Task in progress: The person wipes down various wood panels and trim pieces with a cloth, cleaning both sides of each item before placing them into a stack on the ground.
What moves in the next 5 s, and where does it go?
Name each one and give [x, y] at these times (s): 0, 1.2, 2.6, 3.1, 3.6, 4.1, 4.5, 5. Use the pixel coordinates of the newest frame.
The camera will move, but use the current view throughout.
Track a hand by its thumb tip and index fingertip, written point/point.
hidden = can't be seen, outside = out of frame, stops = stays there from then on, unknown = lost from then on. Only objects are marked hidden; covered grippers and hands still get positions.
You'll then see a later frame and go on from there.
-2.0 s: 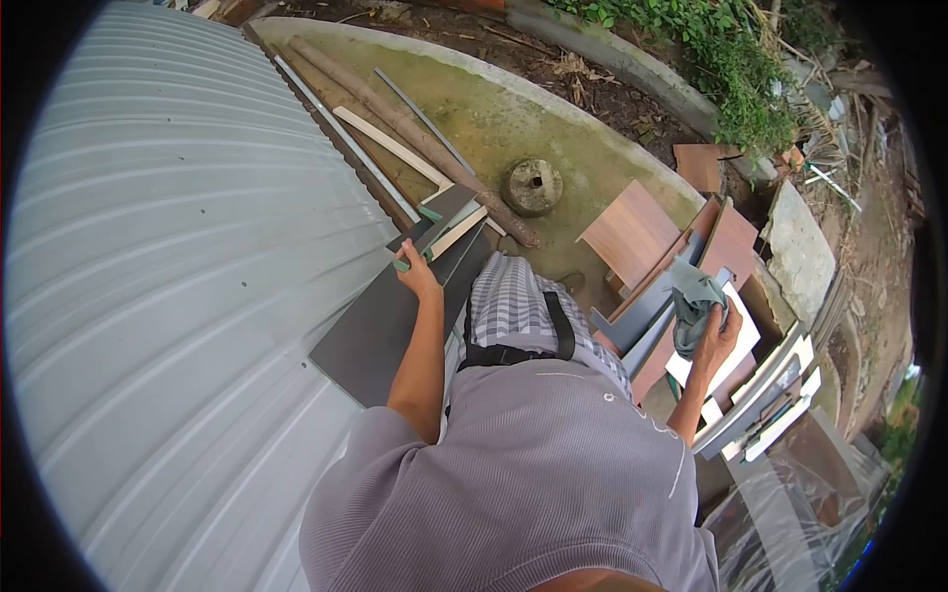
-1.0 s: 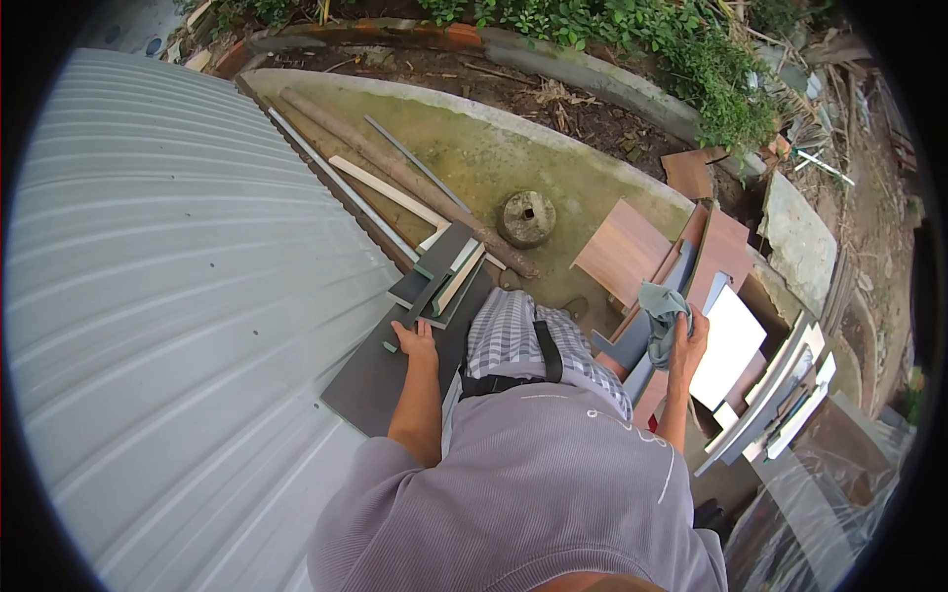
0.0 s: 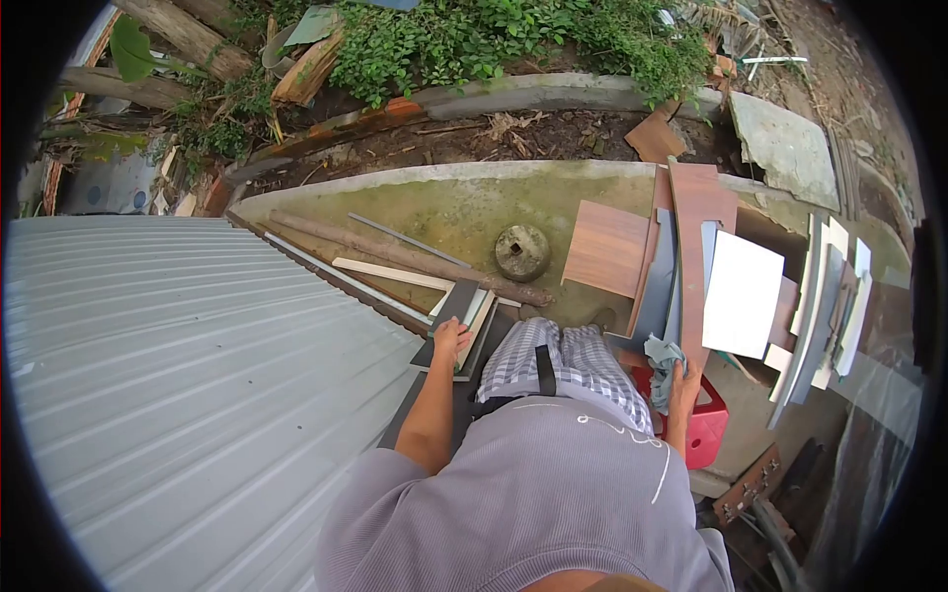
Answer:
light blue-grey cloth: [662, 367] [669, 391] [655, 398] [661, 410] [672, 411] [734, 439] [794, 445] [819, 444]
long reddish-brown L-shaped board: [693, 252] [693, 252] [693, 252] [697, 288] [700, 298] [756, 335] [783, 326] [782, 182]
left hand: [456, 316]/[459, 320] [561, 312]/[554, 315] [546, 323]/[541, 323] [545, 324]/[537, 324] [574, 318]/[565, 315] [721, 381]/[745, 352] [783, 389]/[827, 373] [894, 273]/[907, 245]
right hand: [681, 363]/[688, 358] [685, 395]/[685, 395] [668, 421]/[669, 417] [682, 429]/[672, 436] [689, 431]/[684, 423] [751, 459]/[751, 450] [810, 461]/[822, 456] [838, 475]/[846, 464]

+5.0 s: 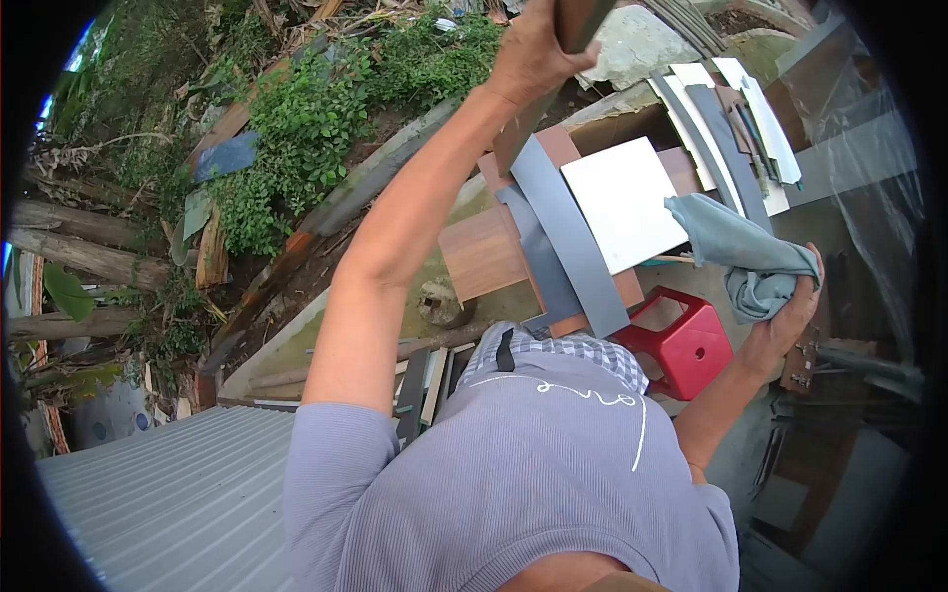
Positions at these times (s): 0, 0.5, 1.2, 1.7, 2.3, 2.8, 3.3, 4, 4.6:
light blue-grey cloth: [748, 259] [707, 257] [394, 50] [558, 188] [586, 254] [592, 261] outside [585, 202] [530, 254]
long reddish-brown L-shaped board: [545, 81] [525, 89] [436, 102] [408, 145] [372, 206] [413, 96] [373, 110] [382, 149] [331, 199]
left hand: [595, 22]/outside [539, 4]/outside [424, 92]/[426, 67] unknown
right hand: [807, 266]/[808, 245] [748, 247]/[751, 229] outside [561, 188]/[561, 166] [611, 253]/[609, 248] [614, 261]/[612, 257] [547, 35]/outside [572, 215]/[581, 204] [558, 229]/[539, 232]

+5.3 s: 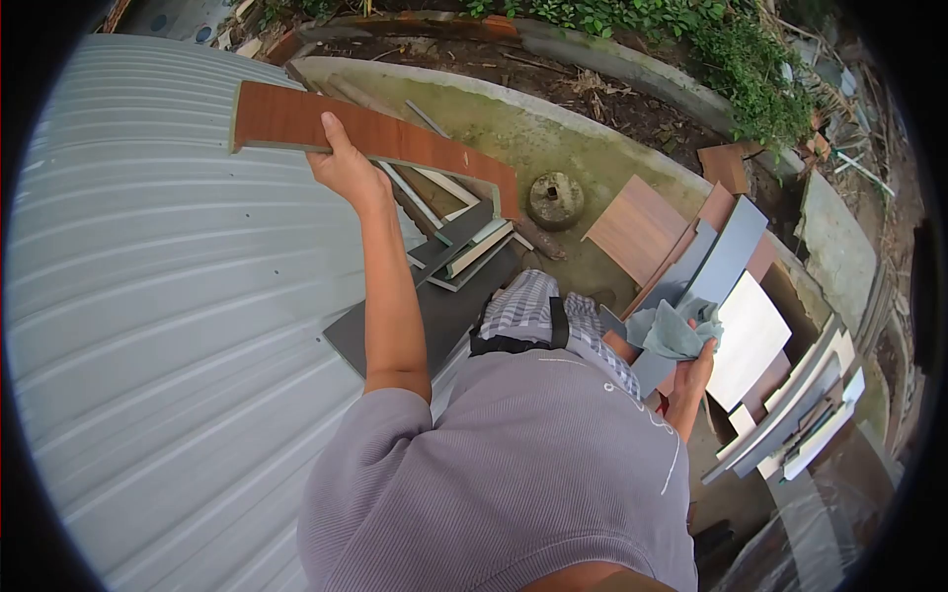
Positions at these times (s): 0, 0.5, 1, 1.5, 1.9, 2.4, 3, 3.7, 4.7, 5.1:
light blue-grey cloth: [674, 329] [647, 332] [629, 312] [608, 291] [600, 288] [598, 286] [596, 288] [611, 316] [647, 368] [663, 372]
long reddish-brown L-shaped board: [388, 138] [375, 186] [374, 203] [369, 208] [366, 211] [361, 213] [377, 222] [388, 222] stops
left hand: [328, 115]/[325, 111] [324, 188]/[327, 191] [337, 204]/[341, 208] [328, 214]/[335, 221] [325, 217]/[331, 224] [323, 219]/[328, 226] [343, 226]/[356, 243] [401, 221]/[405, 233] [556, 253]/[550, 253] [553, 271]/[545, 271]
right hand: [716, 338]/[706, 322] [685, 328]/[675, 318] unknown

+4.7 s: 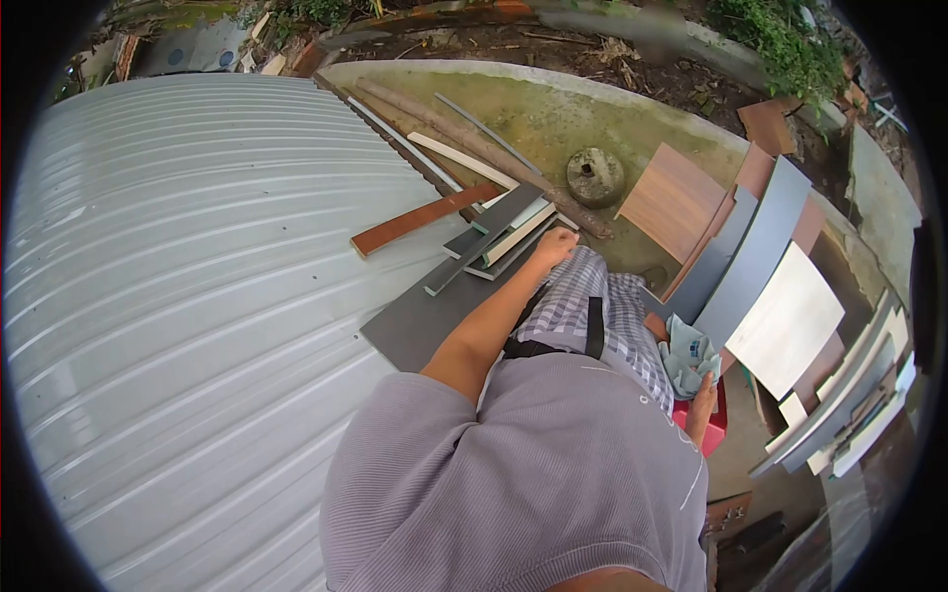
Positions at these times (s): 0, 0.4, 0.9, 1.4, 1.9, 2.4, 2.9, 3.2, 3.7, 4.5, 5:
light blue-grey cloth: [687, 355] [705, 359] [709, 371] [730, 394] [705, 382] [759, 401] [704, 351] [699, 347] [722, 363] [737, 291] [745, 320]
long grey plank: [755, 259] [755, 259] [755, 259] [755, 259] [755, 259] [755, 259] [755, 259] [755, 269] [768, 289] [762, 237] [759, 303]
left hand: [579, 237]/[576, 237] [578, 256]/[572, 256] [604, 262]/[596, 258] [625, 256]/[616, 249] [640, 247]/[629, 238] [605, 246]/[597, 240] [602, 246]/[596, 240] [595, 242]/[589, 234] [661, 298]/[650, 299] [702, 282]/[711, 267] [751, 296]/[753, 291]
right hand: [711, 372]/[700, 366] [736, 370]/[728, 363] [736, 386]/[730, 381] [716, 405]/[710, 399] [701, 368]/[716, 367] [753, 415]/[757, 411] [699, 371]/[720, 369] [697, 364]/[711, 364] [732, 381]/[720, 364] [746, 317]/[716, 289] [728, 367]/[673, 347]

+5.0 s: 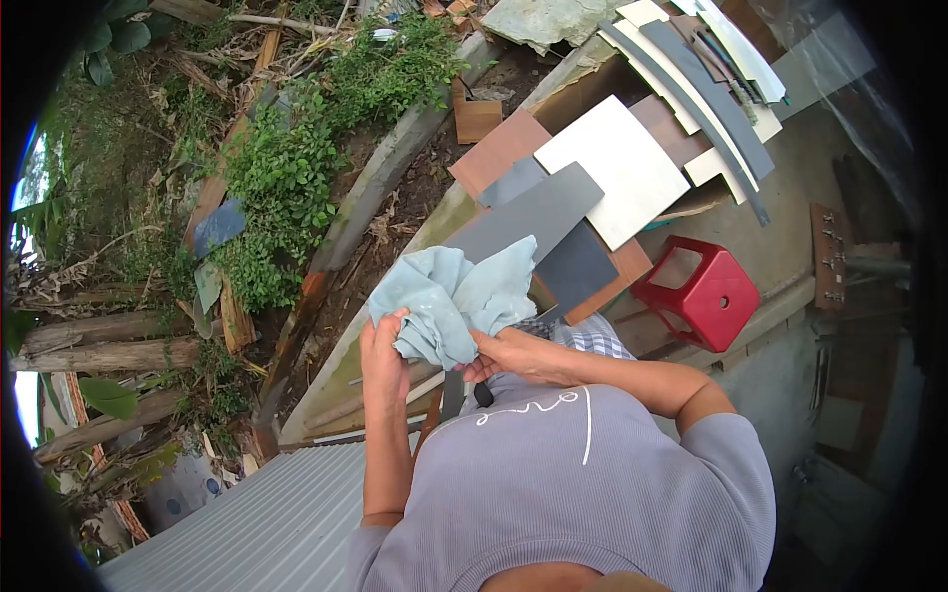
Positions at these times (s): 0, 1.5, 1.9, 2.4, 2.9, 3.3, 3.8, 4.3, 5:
light blue-grey cloth: [449, 300] [490, 226] [601, 174] [635, 198] [525, 214] [617, 152] [624, 220] [516, 327] [584, 231]
long grey plank: [507, 244] [545, 229] [528, 242] [544, 228] [563, 218] [557, 224] [559, 207] [567, 209] [390, 312]
left hand: [397, 313]/[408, 301] [463, 292]/[437, 272] [459, 296]/[437, 278] [475, 307]/[457, 281] [483, 301]/[464, 273] [482, 296]/[459, 268] [471, 285]/[450, 265] [467, 273]/[451, 254] [316, 383]/[313, 367]
right hand: [465, 331]/[463, 362] [482, 228]/[486, 206] [608, 175]/[616, 174] [653, 174]/[652, 177] [531, 243]/[533, 216] [625, 165]/[633, 159] [630, 207]/[628, 212] [555, 256]/[537, 263] [590, 221]/[580, 221]

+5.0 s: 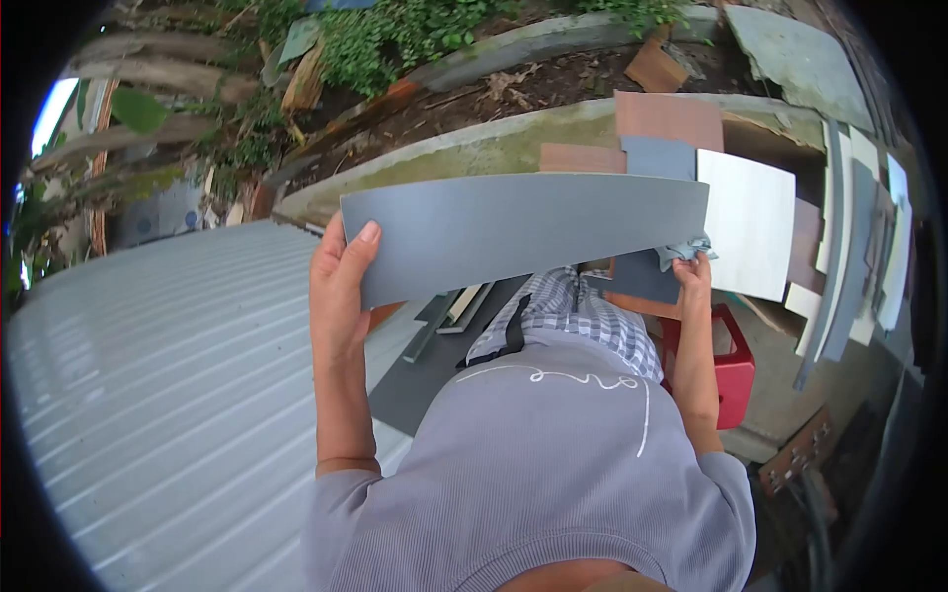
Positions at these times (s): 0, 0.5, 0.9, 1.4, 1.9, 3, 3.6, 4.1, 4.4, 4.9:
light blue-grey cloth: [686, 250] [685, 236] [681, 258] [663, 272] [651, 271] [647, 285] [681, 292] [673, 279] [669, 282] [642, 281]
long grey plank: [530, 225] [389, 251] [392, 268] [401, 272] [418, 278] [422, 289] [427, 274] stops
wide dark blue-grey notched panel: [655, 166] [655, 166] [655, 166] [655, 166] [655, 166] [655, 166] [655, 166] [655, 166] [655, 205] [645, 199]
left hand: [371, 229]/[377, 203] [291, 290]/[295, 283] [337, 294]/[338, 299] [356, 290]/[359, 297] [376, 296]/[380, 301] [393, 327]/[390, 340] [504, 217]/[506, 215] [600, 279]/[599, 260] [603, 285]/[600, 270] [588, 268]/[579, 266]
right hand: [698, 248]/[689, 239] [716, 246]/[707, 237] [716, 264]/[707, 259] [697, 275]/[690, 272] [682, 270]/[677, 268] [680, 287]/[677, 282] [705, 310]/[700, 298] [663, 288]/[691, 284] [667, 291]/[692, 283] [647, 280]/[659, 276]

